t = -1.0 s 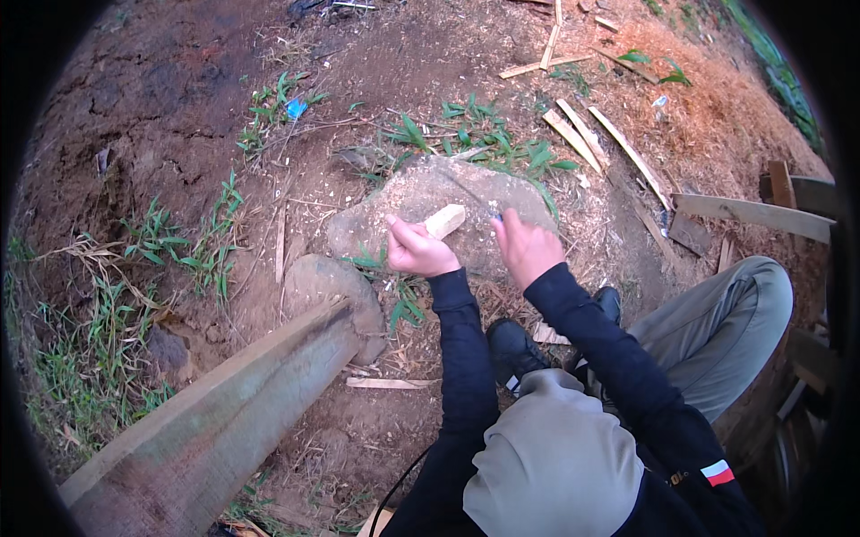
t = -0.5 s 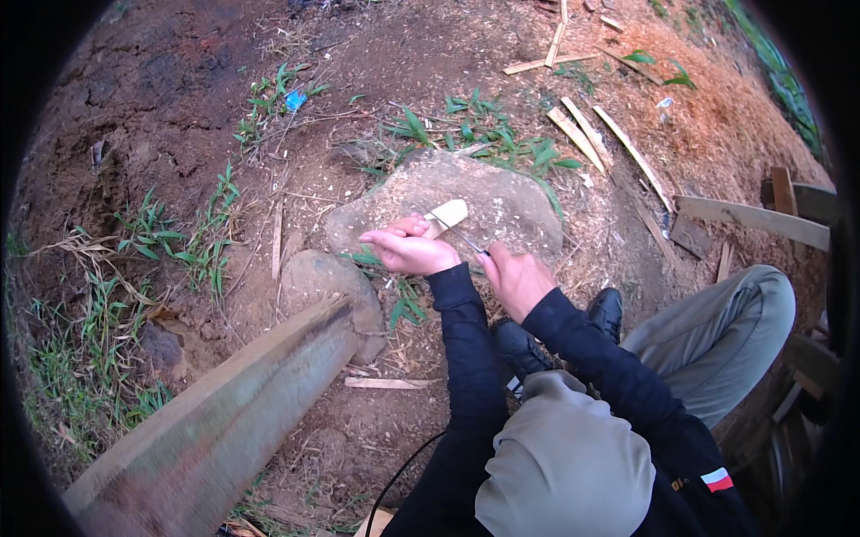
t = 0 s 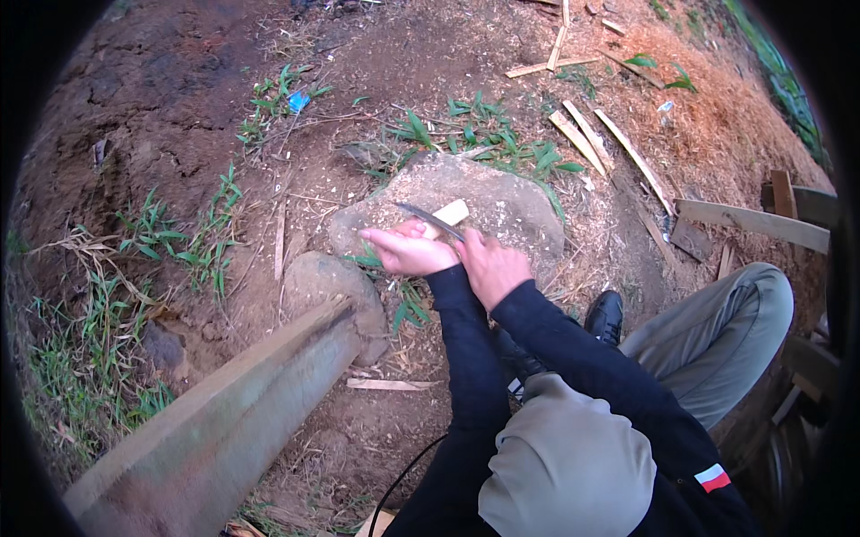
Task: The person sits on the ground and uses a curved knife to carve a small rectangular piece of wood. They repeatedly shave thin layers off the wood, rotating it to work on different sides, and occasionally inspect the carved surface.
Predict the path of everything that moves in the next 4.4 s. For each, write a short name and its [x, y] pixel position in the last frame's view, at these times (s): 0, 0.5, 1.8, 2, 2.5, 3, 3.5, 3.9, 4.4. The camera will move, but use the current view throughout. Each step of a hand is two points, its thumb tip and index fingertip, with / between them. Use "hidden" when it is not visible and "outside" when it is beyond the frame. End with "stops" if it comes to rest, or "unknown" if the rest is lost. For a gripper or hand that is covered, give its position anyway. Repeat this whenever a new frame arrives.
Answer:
curved knife: [445, 227] [458, 225] [502, 195] [490, 223] [472, 219] [469, 224] [470, 226] [517, 222] [497, 214]
left hand: [361, 232]/[400, 236] [377, 212]/[414, 215] [382, 222]/[420, 229] [377, 229]/[415, 232] [381, 216]/[418, 218] [392, 198]/[422, 208] [405, 203]/[432, 214] [410, 197]/[437, 209] [450, 218]/[423, 215]
right hand: [465, 248]/[484, 247] [478, 244]/[493, 242] [506, 214]/[522, 217] [505, 238]/[521, 240] [490, 243]/[507, 243] [483, 239]/[500, 241] [490, 244]/[507, 243] [523, 234]/[539, 238] [517, 237]/[526, 243]

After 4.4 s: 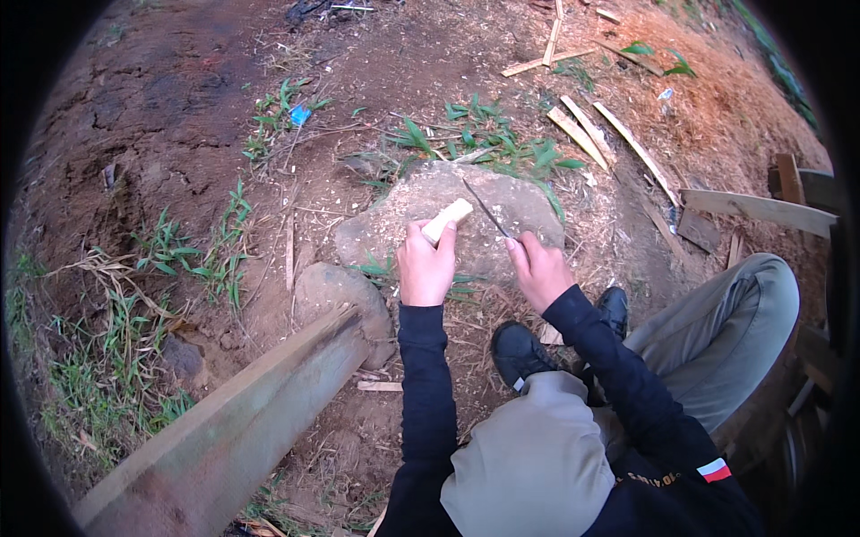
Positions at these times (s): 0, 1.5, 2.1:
small pale wood block: [446, 222] [438, 240] [442, 239]
curved knife: [493, 220] [451, 246] [449, 241]
left hand: [447, 226]/[422, 224] [440, 254]/[427, 260] [453, 256]/[437, 262]
right hand: [512, 242]/[524, 246] [474, 261]/[495, 263] [460, 252]/[482, 252]

